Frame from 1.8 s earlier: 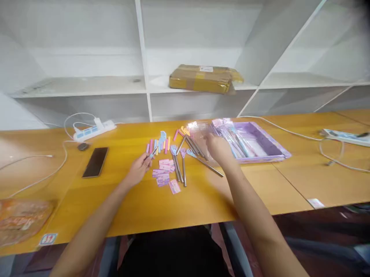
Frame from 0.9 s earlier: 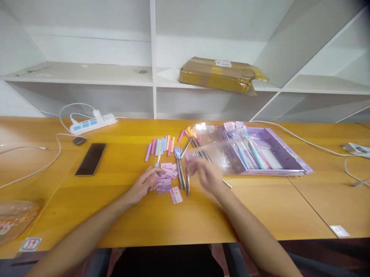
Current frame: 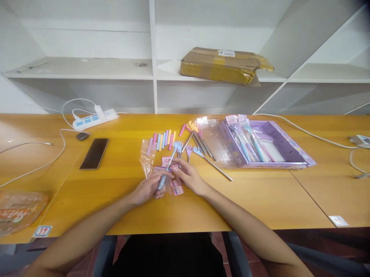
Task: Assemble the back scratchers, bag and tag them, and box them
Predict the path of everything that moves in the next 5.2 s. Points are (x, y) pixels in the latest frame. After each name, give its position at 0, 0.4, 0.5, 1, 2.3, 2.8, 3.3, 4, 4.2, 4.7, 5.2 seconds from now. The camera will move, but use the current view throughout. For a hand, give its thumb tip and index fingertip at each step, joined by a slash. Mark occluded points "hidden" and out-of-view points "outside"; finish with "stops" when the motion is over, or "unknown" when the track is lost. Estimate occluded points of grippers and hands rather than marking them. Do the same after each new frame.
blue back scratcher: (169, 165) (193, 163) (193, 162) (183, 177) (170, 175) (169, 175) (155, 163) (149, 162) (146, 165) (146, 158) (144, 157)
clear plastic bag: (151, 163) (150, 160) (147, 159) (145, 163) (138, 162) (145, 159) (137, 156) (131, 155) (134, 157) (142, 153) (143, 157)
left hand: (162, 174)/(171, 177) (154, 167)/(164, 173) (149, 162)/(161, 167) (138, 156)/(156, 156) (152, 162)/(152, 163) (161, 170)/(163, 168) (144, 157)/(147, 158) (150, 159)/(153, 161) (157, 166)/(160, 168) (166, 177)/(167, 175) (156, 165)/(157, 159)
right hand: (175, 168)/(171, 163) (195, 150)/(190, 162) (193, 151)/(187, 162) (169, 176)/(167, 173) (171, 177)/(172, 182) (170, 178)/(168, 163) (173, 172)/(173, 173) (173, 173)/(173, 170) (171, 181)/(173, 174) (166, 189)/(166, 171) (171, 184)/(167, 184)

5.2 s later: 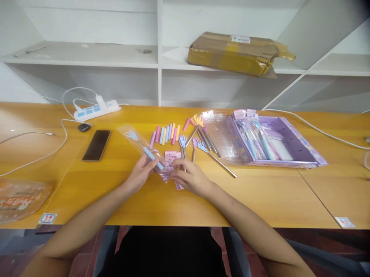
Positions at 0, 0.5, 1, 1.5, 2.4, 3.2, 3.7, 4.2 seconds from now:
blue back scratcher: (146, 150) (156, 152) (156, 156) (157, 155) (168, 204) (165, 212) (167, 212) (170, 211)
clear plastic bag: (145, 150) (152, 147) (151, 149) (152, 148) (168, 209) (166, 212) (168, 212) (171, 211)
pink paper tag: (172, 159) (172, 159) (172, 159) (172, 159) (172, 159) (172, 159) (178, 154) (178, 155)
left hand: (158, 159)/(159, 153) (170, 178)/(172, 170) (170, 177)/(172, 173) (170, 178)/(172, 171) (164, 167)/(165, 159) (157, 159)/(156, 155) (162, 164)/(166, 164) (163, 166)/(170, 160)
right hand: (173, 178)/(169, 178) (170, 177)/(169, 171) (173, 172)/(176, 167) (171, 173)/(178, 181) (166, 193)/(164, 191) (174, 169)/(170, 166) (184, 155)/(182, 156) (183, 158)/(186, 156)

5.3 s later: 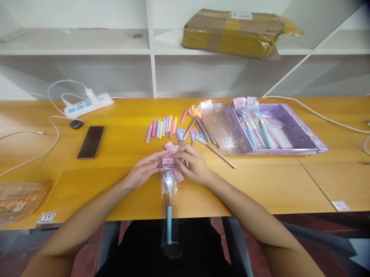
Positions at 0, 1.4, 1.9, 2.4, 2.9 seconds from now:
blue back scratcher: (169, 206) (169, 208) (168, 210) (169, 211) (172, 183)
clear plastic bag: (170, 206) (170, 208) (169, 209) (170, 211) (172, 182)
pink paper tag: (169, 162) (169, 166) (167, 164) (169, 170) (151, 147)
left hand: (159, 163)/(169, 152) (167, 171)/(171, 157) (166, 167)/(167, 163) (169, 172)/(169, 166) (162, 163)/(159, 156)
right hand: (178, 160)/(170, 158) (175, 163)/(171, 163) (170, 169)/(168, 163) (172, 175)/(166, 164) (175, 189)/(178, 183)

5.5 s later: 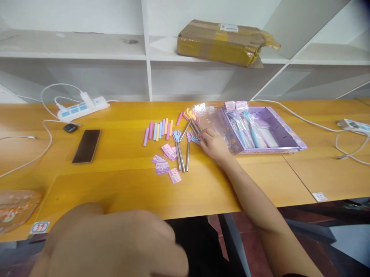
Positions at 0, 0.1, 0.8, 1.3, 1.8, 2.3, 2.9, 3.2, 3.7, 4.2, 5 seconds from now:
metal rod with purple claw: (188, 152) (188, 152) (192, 153) (209, 143) (193, 147) (189, 149) (186, 148) (185, 148) (182, 145) (182, 149) (179, 156)
purple handle grip: (146, 137) (146, 137) (142, 133) (160, 154) (160, 154) (160, 156) (160, 155) (158, 154) (152, 150) (156, 154) (165, 164)
right hand: (201, 139)/(196, 137) (203, 138)/(199, 136) (186, 147)/(192, 149) (199, 129)/(197, 135) (198, 139)/(196, 144) (198, 140)/(196, 146) (197, 142)/(193, 147) (194, 144)/(189, 148) (204, 134)/(200, 141) (194, 142)/(194, 152) (188, 152)/(190, 162)

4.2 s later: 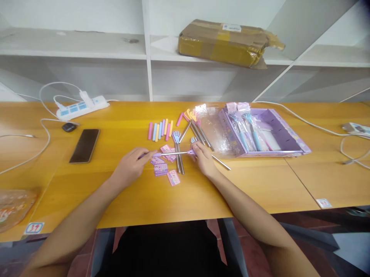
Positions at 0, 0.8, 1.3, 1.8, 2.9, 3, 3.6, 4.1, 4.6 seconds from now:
metal rod with purple claw: (178, 153) (179, 162) (175, 155) (171, 162) (199, 178) (200, 178) (179, 184) (173, 188) (172, 187)
purple handle grip: (154, 155) (163, 165) (156, 157) (157, 163) (111, 182) (116, 181) (162, 189) (158, 191) (159, 189)
left hand: (143, 157)/(157, 152) (152, 165)/(167, 160) (154, 161)/(157, 155) (157, 166)/(160, 165) (109, 187)/(113, 183) (106, 186)/(116, 179) (164, 192)/(167, 187) (160, 192)/(161, 188) (162, 191)/(158, 192)
right hand: (194, 144)/(193, 154) (186, 154)/(189, 164) (181, 157)/(177, 154) (174, 164)/(170, 161) unknown

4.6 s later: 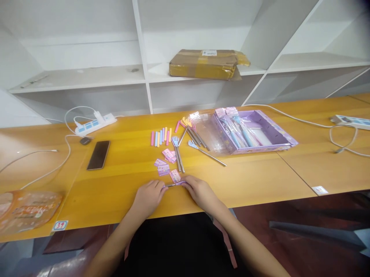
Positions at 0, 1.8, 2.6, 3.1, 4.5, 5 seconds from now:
metal rod with purple claw: (175, 184) (179, 180) (175, 188) (183, 191) (182, 163) (177, 150)
purple handle grip: (164, 187) (162, 183) (160, 189) (144, 196) (164, 168) (162, 156)
left hand: (166, 187)/(163, 190) (155, 186)/(154, 186) (162, 191)/(158, 191) (145, 196)/(139, 200) (162, 173)/(159, 173) (165, 156)/(163, 157)
right hand: (183, 183)/(178, 183) (190, 187)/(200, 170) (187, 185)/(182, 185) (216, 187)/(213, 185) (183, 173)/(191, 158) (185, 142)/(184, 148)

